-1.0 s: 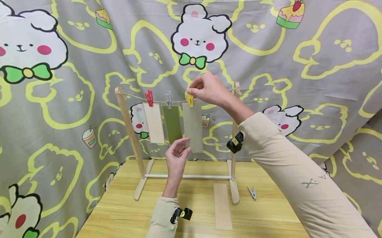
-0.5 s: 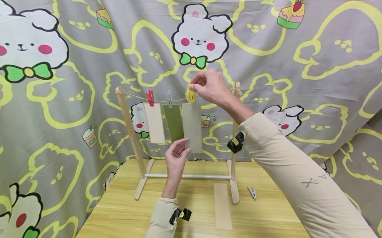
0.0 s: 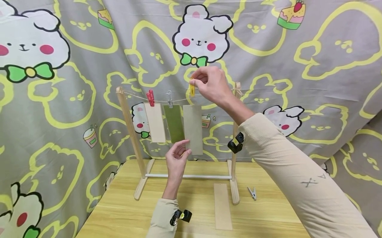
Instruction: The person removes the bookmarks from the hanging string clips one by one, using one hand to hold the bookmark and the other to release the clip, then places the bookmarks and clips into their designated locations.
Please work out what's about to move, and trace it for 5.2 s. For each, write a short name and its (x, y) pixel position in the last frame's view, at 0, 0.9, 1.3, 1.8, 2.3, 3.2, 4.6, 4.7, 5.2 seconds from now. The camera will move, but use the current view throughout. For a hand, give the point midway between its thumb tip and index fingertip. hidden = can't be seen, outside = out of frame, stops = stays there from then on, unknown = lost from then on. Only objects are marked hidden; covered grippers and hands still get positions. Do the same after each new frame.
gray-green bookmark: (193, 130) (194, 134) (193, 136) (193, 139) (194, 144) (195, 151) (203, 161) (202, 161) (205, 163)
yellow clothespin: (192, 89) (200, 90) (208, 94) (215, 101) (222, 111) (233, 128) (246, 154) (246, 156) (250, 161)
left hand: (190, 147) (191, 153) (190, 156) (191, 159) (192, 163) (193, 170) (201, 179) stops
right hand: (191, 80) (199, 83) (208, 88) (216, 96) (224, 108) (238, 126) (254, 155) (254, 156) (258, 162)

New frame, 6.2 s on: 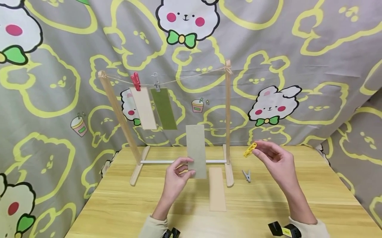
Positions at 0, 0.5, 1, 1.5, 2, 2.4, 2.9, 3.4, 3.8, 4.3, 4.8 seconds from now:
gray-green bookmark: (196, 151) (198, 153) (196, 159) (196, 165) (196, 170) (197, 176) (198, 181) (199, 186) stops
yellow clothespin: (250, 149) (258, 150) (260, 153) (260, 157) (262, 159) (264, 164) (264, 171) (264, 174) (264, 174) (263, 176) (261, 176)
left hand: (195, 169) (196, 170) (194, 175) (194, 181) (194, 185) (194, 191) (195, 195) (196, 198) (197, 198) stops
right hand: (257, 148) (264, 148) (265, 151) (264, 155) (267, 156) (269, 158) (269, 163) (267, 167) (266, 168) (265, 170) (263, 172)

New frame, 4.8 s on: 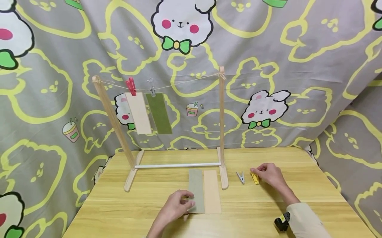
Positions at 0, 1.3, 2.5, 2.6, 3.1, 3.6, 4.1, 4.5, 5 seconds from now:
left hand: (195, 203) (191, 193) (181, 173) (181, 172) (174, 167) (161, 162) (154, 152) (153, 143) (150, 138)
right hand: (256, 173) (260, 167) (257, 156) (256, 156) (246, 152) (233, 150) (223, 147) (217, 139) (210, 133)

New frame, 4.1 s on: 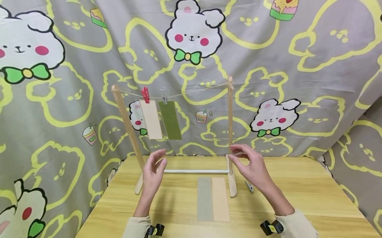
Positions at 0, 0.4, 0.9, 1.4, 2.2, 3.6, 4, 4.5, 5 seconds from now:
left hand: (165, 156) (163, 147) (161, 142) (162, 137) (164, 135) (166, 138) (164, 138) stops
right hand: (231, 153) (224, 145) (217, 138) (211, 133) (199, 121) (177, 97) (171, 92) (167, 88) (160, 88)

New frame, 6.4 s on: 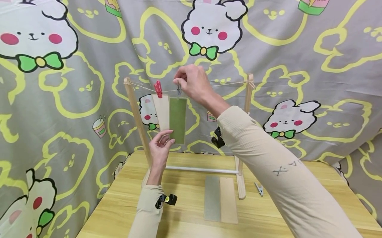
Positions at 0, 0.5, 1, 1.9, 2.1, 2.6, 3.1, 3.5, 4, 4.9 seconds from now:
olive green bookmark: (177, 121) (177, 124) (176, 126) (177, 130) (178, 131) (180, 133) (182, 135) (184, 138) (185, 142) (190, 150)
translucent gray clothespin: (179, 88) (177, 83) (177, 82) (188, 92) (192, 95) (198, 99) (210, 105) (216, 113) (223, 122) (234, 138)
left hand: (172, 137) (172, 141) (172, 142) (174, 148) (175, 148) (177, 151) (178, 153) (180, 155) (181, 160) (185, 168)
right hand: (174, 80) (171, 75) (173, 73) (186, 88) (190, 90) (197, 94) (210, 101) (217, 108) (225, 120) (237, 138)

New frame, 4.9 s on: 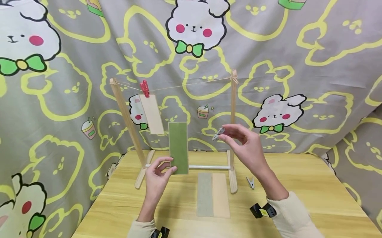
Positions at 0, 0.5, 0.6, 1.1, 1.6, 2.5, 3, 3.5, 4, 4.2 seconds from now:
olive green bookmark: (178, 148) (181, 152) (182, 153) (185, 156) (186, 158) (190, 160) (189, 166) (187, 172) (186, 175) (186, 176)
translucent gray clothespin: (218, 134) (227, 141) (228, 143) (233, 153) (239, 156) (262, 154) (268, 156) (276, 159) (280, 160) (282, 162)
left hand: (174, 166) (177, 170) (178, 171) (182, 173) (183, 174) (186, 177) (185, 182) (183, 186) stops
right hand: (222, 134) (232, 142) (234, 144) (238, 154) (246, 156) (270, 153) (276, 155) (285, 158) (287, 159) (288, 160)

